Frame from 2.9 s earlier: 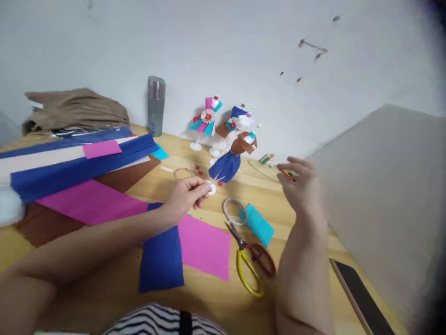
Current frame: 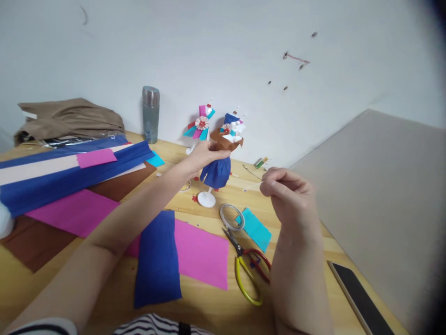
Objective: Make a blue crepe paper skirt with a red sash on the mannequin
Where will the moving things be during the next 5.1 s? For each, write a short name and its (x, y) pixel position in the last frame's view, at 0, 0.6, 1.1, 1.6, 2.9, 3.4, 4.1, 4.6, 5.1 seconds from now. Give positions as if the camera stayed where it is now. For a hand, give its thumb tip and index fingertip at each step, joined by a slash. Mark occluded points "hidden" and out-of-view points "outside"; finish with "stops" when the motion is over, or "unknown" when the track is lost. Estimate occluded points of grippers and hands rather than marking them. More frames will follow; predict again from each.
mannequin with blue skirt and brown top: (217, 167) (211, 166) (206, 171) (191, 174) (208, 158) stops
thin white strip of tape: (252, 173) (259, 179) (254, 182) hidden (193, 229) (191, 226) (190, 225) (191, 224) (192, 230)
left hand: (231, 151)/(231, 145) (216, 142)/(224, 149) (211, 138)/(220, 154) (192, 138)/(205, 154) (204, 131)/(214, 139) (209, 137)/(219, 145) (206, 137)/(218, 144) (204, 134)/(215, 143) (208, 133)/(213, 140)
right hand: (264, 180)/(267, 186) (275, 178)/(273, 185) (259, 187)/(259, 188) (261, 187)/(258, 192) (201, 225)/(202, 235) (198, 222)/(200, 234) (197, 220)/(200, 232) (197, 217)/(200, 228) (199, 232)/(204, 243)

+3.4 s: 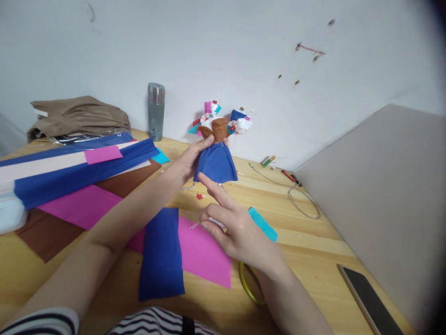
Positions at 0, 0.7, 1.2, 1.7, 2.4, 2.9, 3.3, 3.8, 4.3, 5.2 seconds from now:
mannequin with blue skirt and brown top: (217, 160) (217, 160) (216, 157) (216, 157) (220, 185) (219, 172) (219, 172) (213, 177) (234, 190) (245, 188)
thin white strip of tape: (195, 224) (194, 223) (195, 222) (196, 228) (259, 182) (256, 180) (250, 193) (278, 193) (316, 194) (313, 171)
left hand: (214, 134)/(225, 143) (212, 134)/(224, 142) (209, 131)/(220, 140) (213, 130)/(218, 137) (237, 164)/(233, 170) (224, 149)/(231, 161) (224, 150)/(230, 162) (228, 159)/(221, 163) (254, 180)/(249, 178) (228, 166)/(223, 174)
right hand: (202, 220)/(204, 232) (201, 218)/(204, 230) (201, 215)/(204, 227) (203, 230)/(207, 242) (267, 176)/(268, 179) (264, 175)/(266, 181) (251, 191)/(254, 195) (244, 191)/(247, 197) (322, 182)/(317, 187) (328, 174)/(322, 174)

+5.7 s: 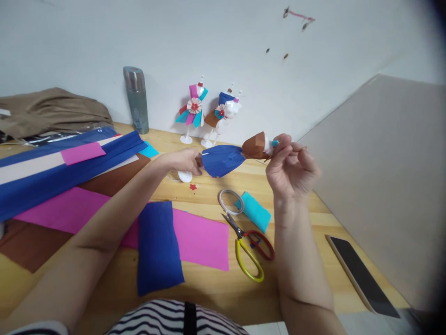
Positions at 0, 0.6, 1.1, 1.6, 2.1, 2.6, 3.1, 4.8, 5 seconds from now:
mannequin with blue skirt and brown top: (226, 159) (211, 177) (198, 205) (196, 209) (199, 196) (199, 196) (199, 196) (195, 205) (200, 195)
thin white strip of tape: (320, 185) (343, 229) (215, 193) (212, 207) (212, 211) (209, 220) (210, 224) hidden (199, 193)
left hand: (199, 174)/(200, 172) (180, 177)/(179, 181) (167, 200)/(164, 204) (179, 198)/(180, 202) (202, 216)/(199, 224) (195, 226)/(192, 231) (199, 225)/(199, 232) (178, 191)/(184, 192) (189, 188)/(191, 188)
right hand: (297, 150)/(302, 151) (348, 213)/(343, 213) (221, 185)/(227, 187) (221, 200)/(224, 203) (217, 209)/(218, 211) (221, 219)/(217, 219) (222, 225)/(221, 231) unknown

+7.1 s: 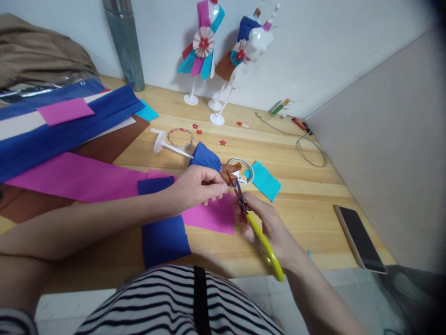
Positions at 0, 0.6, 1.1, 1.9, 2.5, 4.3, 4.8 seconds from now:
scissors with red and yellow handles: (251, 221) (248, 221) (260, 215) (252, 211) (257, 210) stops
thin white strip of tape: (232, 188) (232, 190) (225, 178) (225, 181) (229, 192) (206, 192) hidden
left hand: (228, 190)/(224, 196) (230, 192)/(225, 199) (218, 180)/(215, 187) (222, 182)/(217, 188) (224, 191)/(224, 198) unknown
right hand: (231, 222)/(241, 219) (228, 223)/(240, 221) (252, 217)/(250, 205) (252, 202)/(253, 203) (232, 192)/(237, 203) (210, 199)/(203, 205) (203, 206)/(196, 192)

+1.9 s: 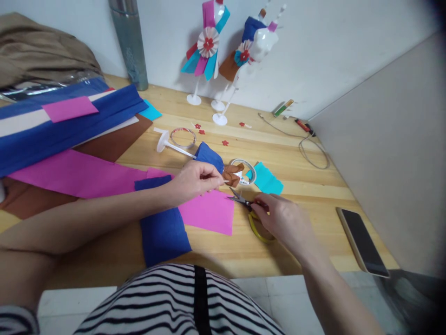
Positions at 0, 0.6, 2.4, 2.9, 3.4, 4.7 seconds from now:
thin white strip of tape: (228, 181) (231, 192) (208, 192) hidden hidden hidden
left hand: (224, 183)/(219, 188) (226, 191)/(227, 198) unknown
right hand: (254, 202)/(255, 204) (234, 192)/(240, 203) (213, 199)/(206, 205) (206, 206)/(199, 192) (217, 198)/(209, 182) (203, 210)/(196, 211)

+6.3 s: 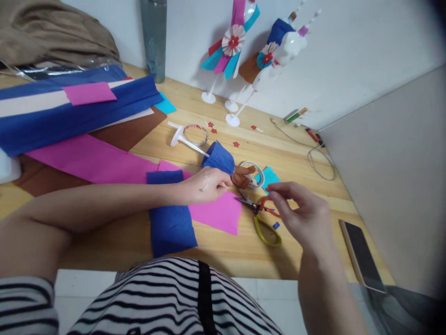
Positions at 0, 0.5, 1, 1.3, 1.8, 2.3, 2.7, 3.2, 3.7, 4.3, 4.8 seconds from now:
scissors with red and yellow handles: (262, 215) (266, 217) (256, 224) (251, 220) (262, 218) stops
thin white strip of tape: (231, 189) (232, 191) (235, 191) (237, 190) (240, 190) (239, 182) (239, 178) (238, 177) (239, 176) (265, 167) (265, 166)
left hand: (222, 191)/(229, 193) (218, 189)/(220, 199) (238, 203)/(239, 204) (227, 199)/(224, 207) (235, 183)/(228, 187) (235, 175)/(228, 180) (234, 171)/(225, 178) (236, 171)/(226, 178) (236, 170)/(229, 178) (197, 145)/(199, 151) (197, 145)/(200, 154)
right hand: (269, 193)/(266, 192) (279, 211)/(270, 204) (275, 214)/(254, 208) (267, 211)/(249, 205) (276, 207)/(263, 206) (243, 189)/(245, 196) (270, 190)/(270, 197) (244, 178)/(245, 187) (244, 178)/(244, 183) (270, 159)/(275, 164) (270, 151)/(273, 156)

